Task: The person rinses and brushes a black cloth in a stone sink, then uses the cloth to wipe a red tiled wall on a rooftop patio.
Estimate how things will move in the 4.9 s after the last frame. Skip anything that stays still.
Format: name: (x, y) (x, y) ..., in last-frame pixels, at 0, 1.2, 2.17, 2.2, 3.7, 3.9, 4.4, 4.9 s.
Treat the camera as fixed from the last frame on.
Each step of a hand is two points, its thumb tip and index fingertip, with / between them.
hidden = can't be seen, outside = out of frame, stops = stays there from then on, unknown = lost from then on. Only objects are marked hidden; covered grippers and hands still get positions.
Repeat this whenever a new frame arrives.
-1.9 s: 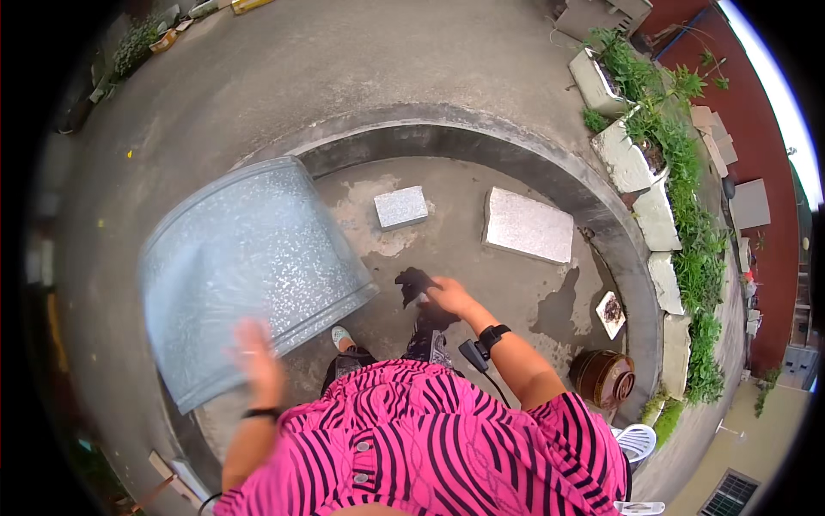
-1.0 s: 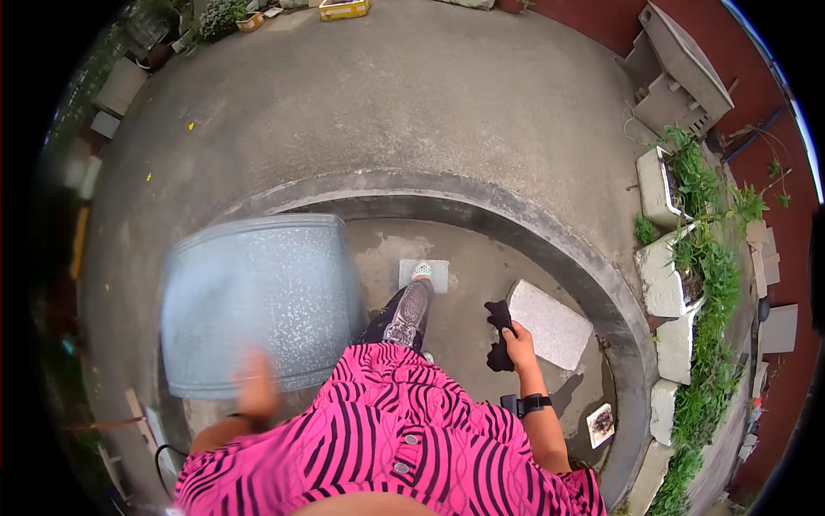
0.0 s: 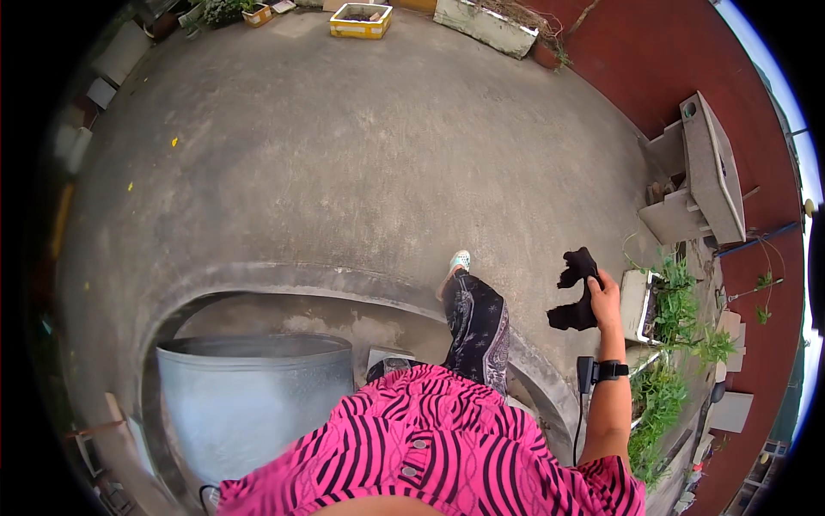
black cloth: (577, 292) (634, 184) (665, 116) (667, 117) (712, 162) (725, 139) (689, 137) (684, 129)
left hand: (317, 416)/(305, 401) (450, 117)/(438, 115) (664, 111)/(664, 114) (665, 111)/(666, 115) (696, 139)/(695, 142) (712, 143)/(713, 145) (684, 124)/(685, 124) (680, 128)/(685, 130)
right hand: (589, 279)/(591, 270) (640, 179)/(636, 180) (667, 111)/(665, 114) (668, 112)/(667, 114) (718, 165)/(716, 164) (730, 140)/(728, 140) (699, 150)/(703, 161) (689, 131)/(690, 134)

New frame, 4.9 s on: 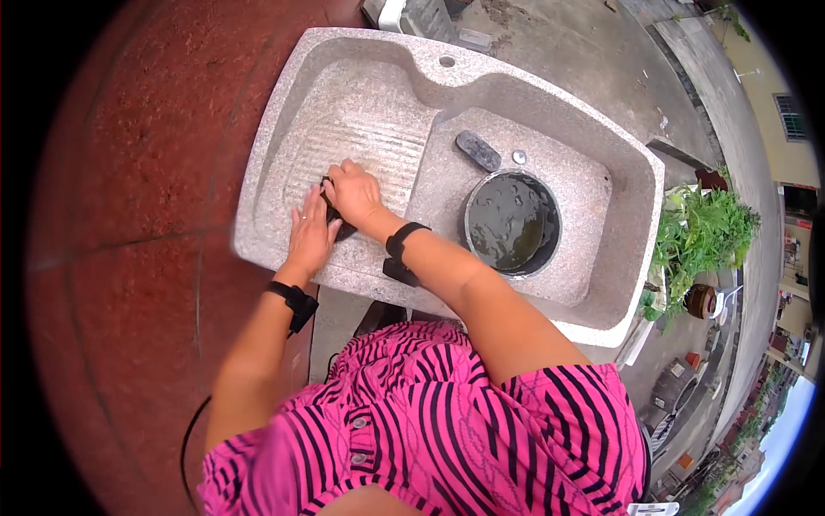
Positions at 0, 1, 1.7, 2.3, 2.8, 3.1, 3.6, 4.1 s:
black cloth: (335, 213) (337, 206) (351, 230) (389, 232) (501, 226) (493, 230) (522, 185) (349, 173)
left hand: (335, 224)/(321, 190) (350, 220)/(335, 183) (362, 248)/(354, 222) (374, 206)/(372, 215) (484, 243)/(476, 232) (472, 248)/(470, 241) (484, 159)/(480, 150) (308, 223)/(311, 205)
right hand: (328, 186)/(333, 180) (339, 195)/(346, 189) (351, 219)/(359, 221) (395, 233)/(398, 207) (508, 232)/(515, 228) (489, 255)/(487, 252) (566, 158)/(557, 163) (415, 185)/(415, 173)

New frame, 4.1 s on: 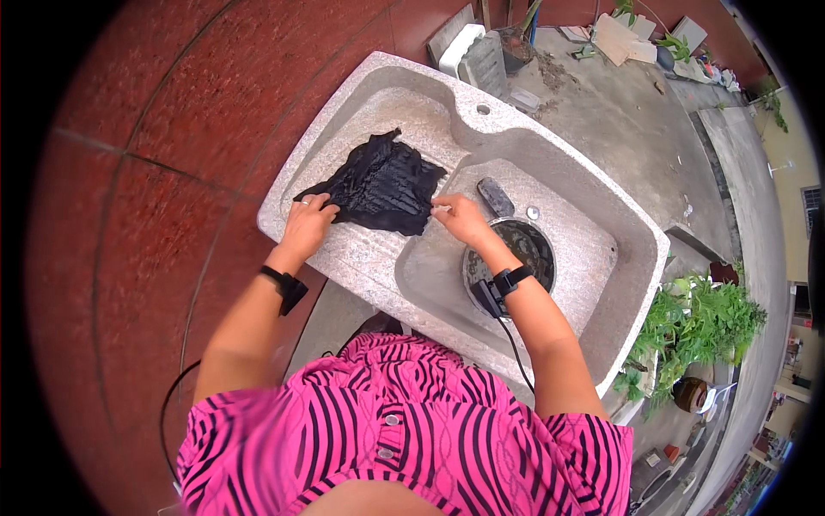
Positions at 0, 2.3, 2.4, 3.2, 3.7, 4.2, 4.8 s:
black cloth: (379, 186) (360, 218) (368, 199) (356, 217) (368, 201) stops
scrub brush: (495, 197) (337, 183) (314, 234) (358, 175) (424, 166) (360, 223) (332, 242)
left hand: (331, 217)/(338, 203) (341, 283)/(343, 278) (337, 284)/(338, 278) (326, 276)/(327, 268) (377, 251)/(377, 241) (318, 285)/(323, 280) (319, 294)/(323, 289)
right hand: (433, 213)/(437, 203) (359, 198)/(352, 171) (337, 258)/(315, 234) (369, 189)/(366, 160) (426, 170)/(436, 148) (371, 236)/(366, 203) (347, 266)/(331, 237)

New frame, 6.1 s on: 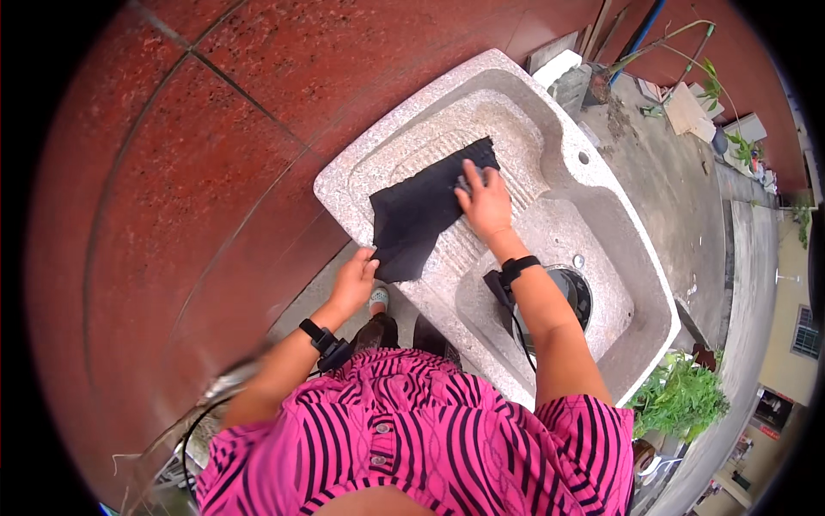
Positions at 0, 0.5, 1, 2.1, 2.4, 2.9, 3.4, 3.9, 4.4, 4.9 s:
black cloth: (424, 209) (427, 207) (438, 211) (438, 206) (433, 216) (443, 203) (419, 229) (423, 227) (446, 222) (446, 222)
scrub brush: (467, 184) (490, 174) (527, 207) (393, 240) (519, 177) (422, 239) (437, 197) (439, 198) (488, 194) (513, 188)
left hand: (377, 266)/(375, 260) (373, 264)/(370, 259) (455, 276)/(456, 265) (362, 260)/(362, 247) (361, 254)/(358, 237) (391, 288)/(400, 282) (362, 307)/(373, 301) (370, 297)/(377, 290) (387, 281)/(394, 276) (367, 278)/(370, 271)
right hand: (458, 192)/(468, 163) (482, 180)/(501, 157) (528, 186)/(531, 176) (394, 263)/(382, 232) (509, 181)/(524, 164) (419, 252)/(422, 218) (432, 211)/(440, 182) (436, 211)/(444, 181) (484, 203)/(499, 180) (516, 195)/(530, 180)

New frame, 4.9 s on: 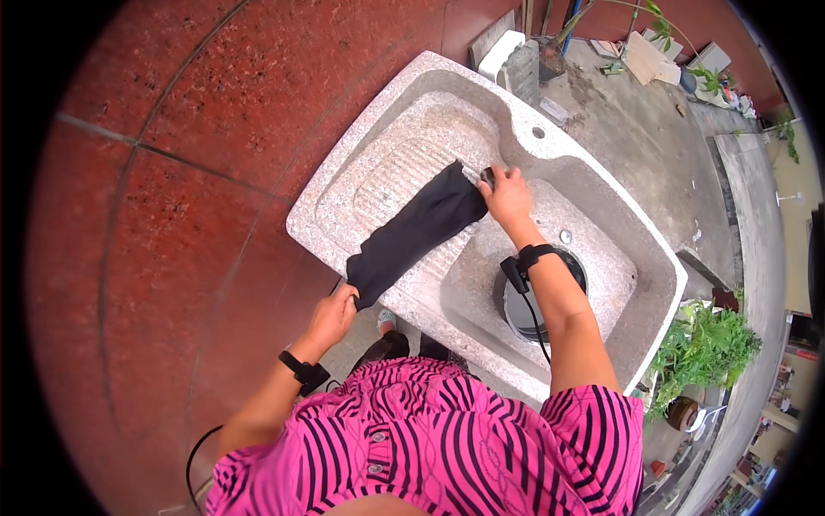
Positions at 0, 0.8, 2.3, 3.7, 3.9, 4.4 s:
black cloth: (416, 230) (420, 226) (442, 266) (541, 294) (546, 288) (531, 270)
scrub brush: (483, 178) (486, 232) (550, 216) stops
left hand: (353, 301)/(354, 294) (398, 279)/(396, 271) (382, 270)/(386, 268) (533, 263)/(535, 267) (544, 264)/(538, 261) (530, 279)/(516, 258)
right hand: (483, 185)/(494, 166) (476, 211)/(480, 205) (511, 245)/(518, 239) (546, 284)/(546, 277) (560, 276)/(560, 280) (515, 298)/(515, 278)

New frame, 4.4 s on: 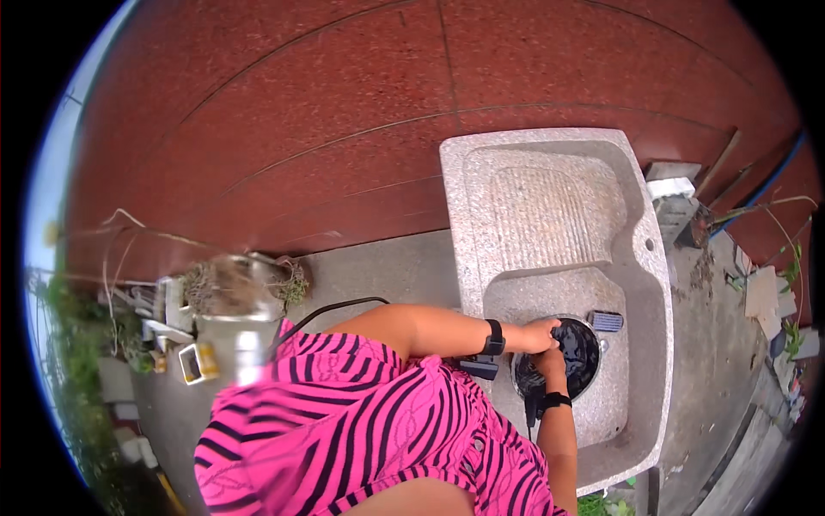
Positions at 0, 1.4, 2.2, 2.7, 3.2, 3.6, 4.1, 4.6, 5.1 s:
black cloth: (559, 343) (543, 360) (570, 365) (558, 346) (544, 368) (667, 381) (662, 386) (605, 474) (500, 497)
left hand: (556, 344)/(559, 322) (552, 332)/(537, 330) (581, 338)/(580, 355) (579, 307)/(581, 336) (562, 349)/(551, 357) (500, 286)/(505, 277) (472, 286)/(472, 284) (484, 291)/(477, 288) (495, 296)/(492, 290)
right hand: (528, 356)/(540, 343) (562, 364)/(565, 360) (598, 359)/(595, 353) (553, 349)/(571, 345) (570, 362)/(567, 361) (669, 384)/(679, 385) (651, 380)/(669, 370) (603, 472)/(621, 476) (493, 489)/(512, 502)

